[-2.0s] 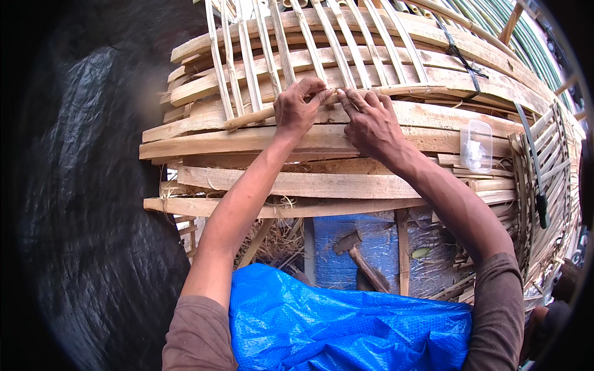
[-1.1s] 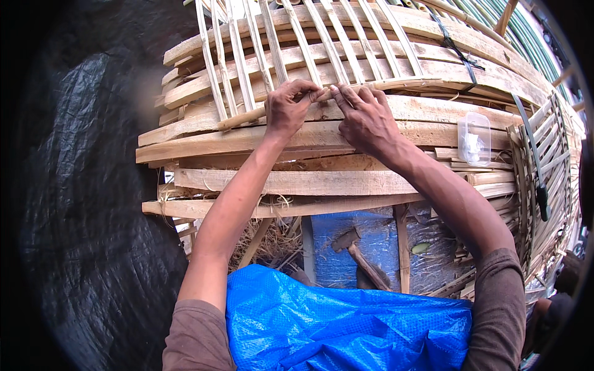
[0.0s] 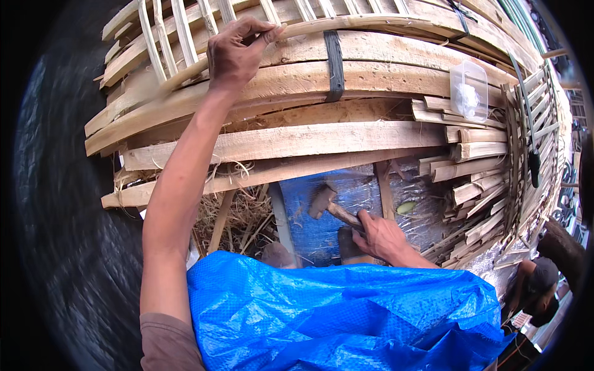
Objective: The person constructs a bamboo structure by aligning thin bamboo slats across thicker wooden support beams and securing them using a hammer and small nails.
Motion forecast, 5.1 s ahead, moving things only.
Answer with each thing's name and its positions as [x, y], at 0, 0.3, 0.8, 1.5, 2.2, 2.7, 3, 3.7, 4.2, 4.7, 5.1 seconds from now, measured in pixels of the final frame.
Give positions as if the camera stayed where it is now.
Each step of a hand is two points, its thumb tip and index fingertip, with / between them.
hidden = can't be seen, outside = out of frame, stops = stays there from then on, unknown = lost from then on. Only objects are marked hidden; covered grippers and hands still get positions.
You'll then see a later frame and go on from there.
hammer with wooden handle: [342, 213] [355, 203] [323, 46] [314, 46] [307, 48] [307, 31] [306, 48] [309, 49] [319, 36] [319, 46] [313, 47]
left hand: [277, 33]/[273, 31] [282, 33]/[266, 15] [280, 35]/[263, 11] [284, 33]/[261, 8] [275, 35]/[255, 16] [275, 34]/[257, 17] [281, 29]/[257, 4] [285, 26]/outside [283, 31]/outside [291, 50]/outside [287, 40]/[260, 6]
right hand: [358, 235]/[364, 221] [374, 224]/[375, 207] [328, 85]/[340, 68] [316, 75]/[330, 63] [313, 74]/[329, 68] [311, 68]/[327, 55] [312, 77]/[323, 65] [311, 72]/[323, 64] [313, 62]/[329, 55] [318, 74]/[329, 61] [316, 77]/[330, 63]

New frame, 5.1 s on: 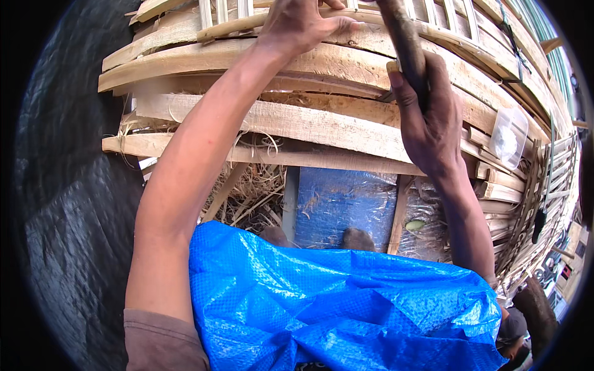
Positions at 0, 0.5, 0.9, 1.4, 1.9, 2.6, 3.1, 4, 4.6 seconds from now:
hammer with wooden handle: [405, 42] [410, 44] [398, 47] [410, 38] [414, 35] [386, 46] [414, 40] [391, 43] [463, 98]
left hand: [357, 23]/outside [353, 23]/outside [343, 8]/outside outside outside outside outside outside outside
right hand: [389, 72]/[405, 63] [399, 69]/[410, 64] [392, 71]/[403, 63] [398, 64]/[411, 59] [399, 63]/[409, 57] [377, 62]/[393, 63] [393, 58]/[410, 64] [386, 59]/[402, 65] [446, 122]/[448, 129]

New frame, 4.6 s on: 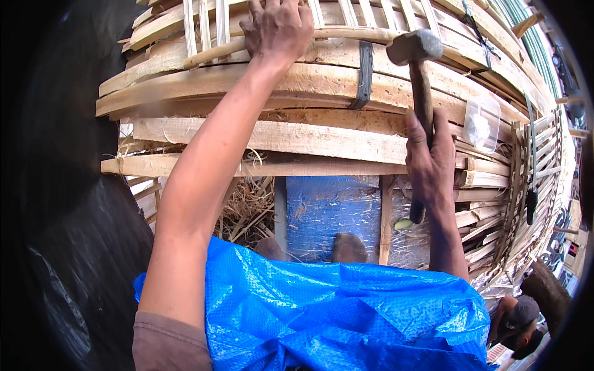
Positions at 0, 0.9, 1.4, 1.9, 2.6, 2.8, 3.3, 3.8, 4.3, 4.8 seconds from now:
hammer with wooden handle: [420, 93] [377, 225] [365, 228] [364, 228] [368, 235] stops
small metal nail: hidden hidden hidden hidden hidden hidden hidden [483, 126] [439, 147] [380, 103]
left hand: [301, 5]/[291, 0] [284, 54]/[275, 9] [299, 52]/[285, 22] [297, 55]/[287, 28] [291, 57]/[283, 30] [290, 56]/[283, 30] [289, 56]/[282, 31] [287, 54]/[281, 27] [416, 164]/[431, 143] [368, 103]/[372, 100]
right hand: [409, 117]/[414, 125] [374, 241]/[385, 230] [365, 243]/[383, 227] [365, 245]/[383, 226] [484, 131]/[485, 126] [473, 134]/[472, 124] [471, 134]/[473, 130] [485, 130]/[485, 129] [442, 166]/[434, 163] [422, 160]/[414, 152]

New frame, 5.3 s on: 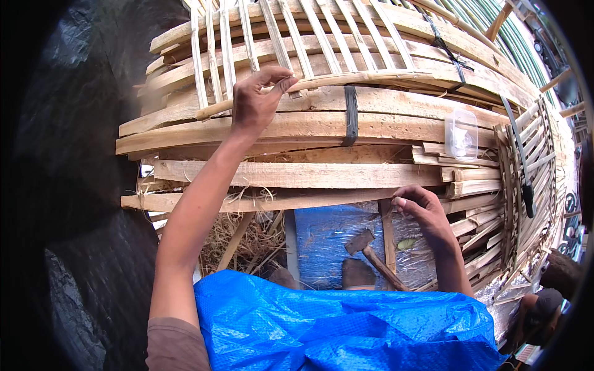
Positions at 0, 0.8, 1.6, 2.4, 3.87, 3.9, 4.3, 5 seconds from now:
hammer with wooden handle: [374, 259] [374, 259] [374, 259] [375, 256] [324, 96] [324, 96] [317, 94] [323, 92]
left hand: [295, 80]/[291, 75] [295, 82]/[289, 83] [291, 85]/[287, 83] [292, 87]/[287, 85] [297, 91]/[282, 63] [297, 91]/[282, 63] [297, 91]/[279, 65] [295, 91]/[283, 68]
right hand: [398, 203]/[394, 199] [386, 220]/[383, 217] [378, 263]/[387, 248] [381, 274]/[386, 256] [331, 122]/[338, 104] [330, 123]/[336, 105] [321, 121]/[326, 104] [322, 114]/[326, 102]

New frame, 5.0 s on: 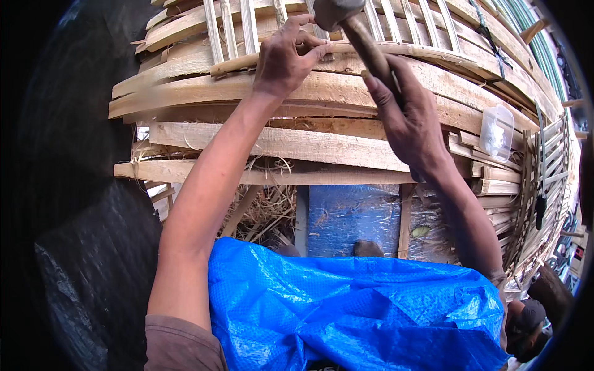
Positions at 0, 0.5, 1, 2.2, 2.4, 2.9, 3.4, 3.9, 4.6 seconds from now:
hammer with wooden handle: [369, 54] [367, 57] [376, 48] [360, 59] [379, 54] [361, 66] [371, 58] [383, 55] [373, 68]
left hand: [326, 49]/[314, 21] [327, 47]/[315, 20] [321, 46]/[311, 16] [321, 42]/outside [321, 45]/outside [323, 38]/outside [321, 44]/outside [324, 43]/outside [296, 32]/[307, 16]
right hand: [367, 80]/[370, 67] [367, 81]/[372, 74] [368, 78]/[373, 67] [363, 81]/[368, 76] [367, 74]/[371, 66] [360, 84]/[366, 73] [360, 77]/[364, 65] [372, 69]/[376, 63] [371, 93]/[375, 79]

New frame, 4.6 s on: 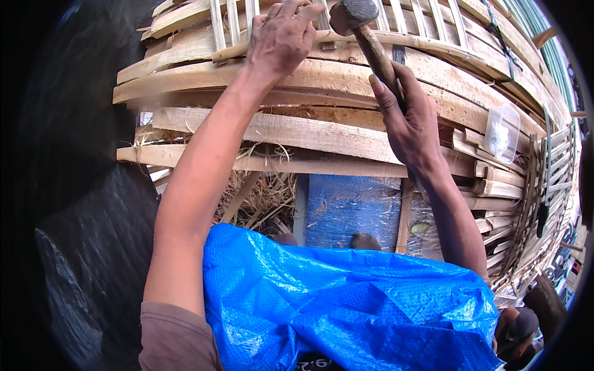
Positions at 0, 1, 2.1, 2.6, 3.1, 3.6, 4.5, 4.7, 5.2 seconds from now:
hammer with wooden handle: [377, 58] [374, 51] [385, 52] [366, 58] [385, 44] [380, 69] [380, 48] [431, 65] [438, 179]
left hand: [301, 20]/[312, 4] [298, 15]/[308, 7] [294, 15]/[301, 6] [295, 14]/[302, 3] [293, 16]/[302, 8] [297, 15]/[304, 6] [300, 14]/[305, 3] [295, 20]/[305, 9] [317, 53]/[310, 4]
right hand: [374, 82]/[379, 69] [368, 72]/[376, 72] [374, 77]/[382, 72] [365, 73]/[374, 72] [371, 59]/[375, 61] [377, 84]/[376, 93] [378, 61]/[386, 68] [420, 87]/[421, 92] [431, 189]/[428, 186]

